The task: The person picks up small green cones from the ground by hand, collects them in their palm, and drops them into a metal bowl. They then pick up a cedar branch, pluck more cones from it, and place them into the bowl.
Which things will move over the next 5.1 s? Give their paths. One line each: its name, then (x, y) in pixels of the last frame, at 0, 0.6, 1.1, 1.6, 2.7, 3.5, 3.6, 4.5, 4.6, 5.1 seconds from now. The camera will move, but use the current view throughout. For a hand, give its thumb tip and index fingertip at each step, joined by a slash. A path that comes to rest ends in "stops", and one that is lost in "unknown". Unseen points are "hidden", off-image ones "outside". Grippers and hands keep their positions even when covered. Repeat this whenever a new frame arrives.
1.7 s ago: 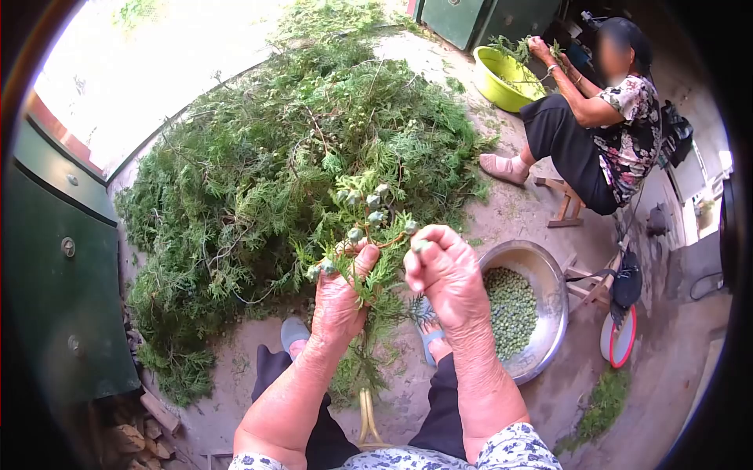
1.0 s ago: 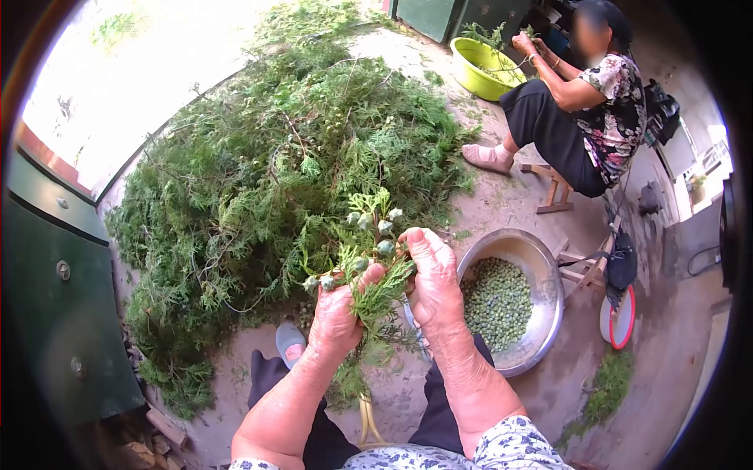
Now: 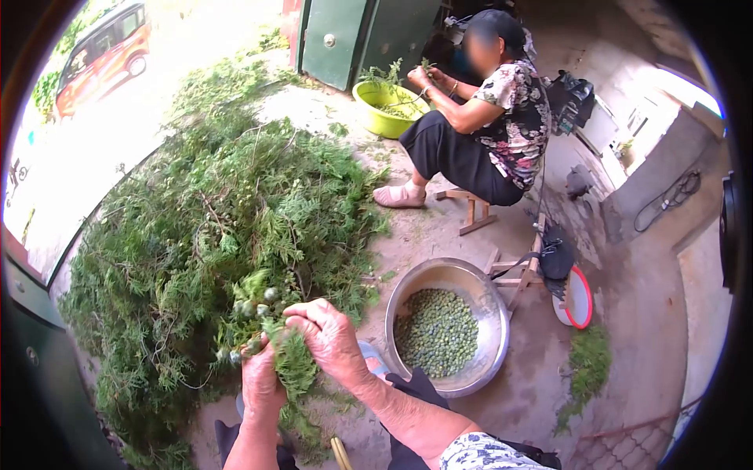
cedar branch with green cones: (271, 335) (267, 343) (264, 346) (262, 340) (275, 347) (279, 348) (278, 346) (274, 344) (274, 344) (282, 347)
handful of small green cones: hidden hidden hidden (330, 320) hidden hidden hidden (306, 318) (308, 322) (316, 337)
left hand: (285, 338)/(284, 327) (279, 341)/(271, 343) (283, 338)/(278, 339) (285, 331)/(284, 331) (274, 330)/(275, 326) (281, 332)/(283, 324) (277, 329)/(279, 322) (273, 326)/(269, 317) (277, 329)/(272, 319) (287, 326)/(289, 322)
right hand: (290, 320)/(290, 308) (283, 333)/(282, 324) (287, 324)/(291, 319) (328, 287)/(322, 289) (290, 336)/(290, 331) (291, 326)/(291, 312) (288, 329)/(289, 317) (289, 319)/(293, 314) (292, 315)/(293, 317) (315, 304)/(306, 317)

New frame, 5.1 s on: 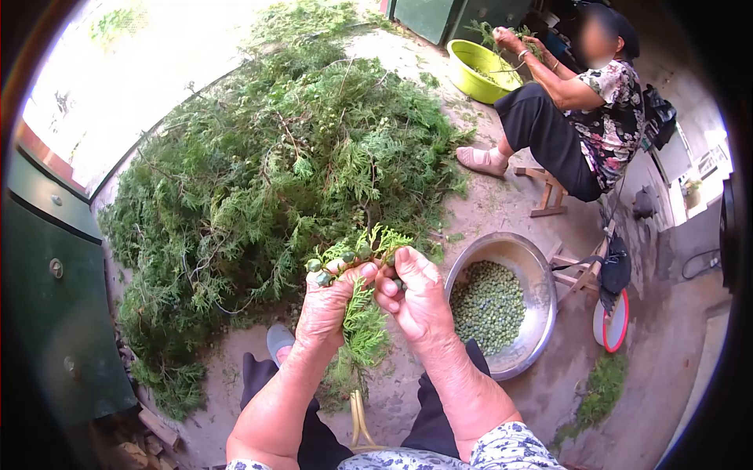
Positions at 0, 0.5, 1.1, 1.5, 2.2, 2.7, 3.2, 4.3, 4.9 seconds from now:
cedar branch with green cones: (358, 288) (364, 292) (353, 286) (352, 276) (356, 282) (363, 300) (367, 299) (356, 302) (350, 303)
handful of small green cones: (398, 284) (397, 292) hidden hidden hidden hidden (398, 262) (408, 269) hidden
left hand: (373, 265)/(374, 260) (376, 274)/(375, 269) (360, 276)/(354, 264) (359, 266)/(349, 259) (367, 275)/(360, 273) (382, 305)/(377, 297) (377, 291)/(368, 285) (365, 292)/(363, 286) (366, 285)/(363, 281)
right hand: (407, 246)/(391, 259) (407, 251)/(395, 264) (371, 262)/(373, 260) (369, 267)/(374, 260) (376, 265)/(371, 269) (397, 239)/(387, 238) (376, 265)/(375, 263) (406, 231)/(397, 236) (367, 276)/(363, 258)

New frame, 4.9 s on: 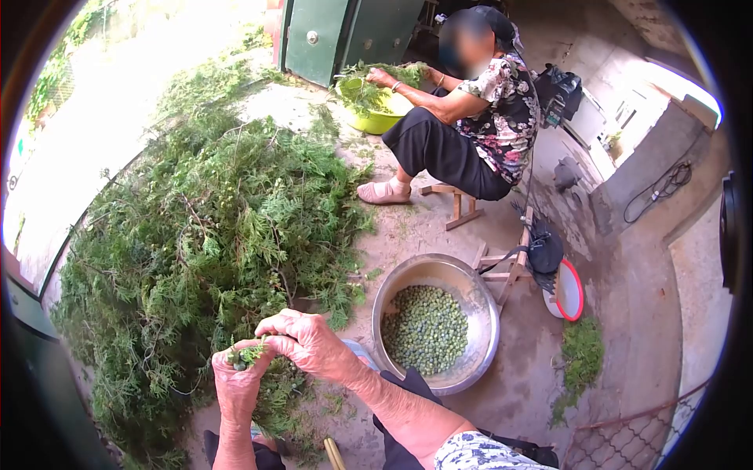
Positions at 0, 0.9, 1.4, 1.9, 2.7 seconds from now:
cedar branch with green cones: (261, 367) (273, 342) (288, 354) (282, 353) (273, 353)
left hand: (271, 349)/(269, 346) (280, 339)/(268, 322) (308, 349)/(289, 325) (281, 351)/(273, 331) (277, 349)/(264, 332)
right hand: (265, 342)/(260, 327) (445, 284)/(454, 272) (287, 349)/(285, 329) (294, 328)/(294, 320) (285, 328)/(281, 318)

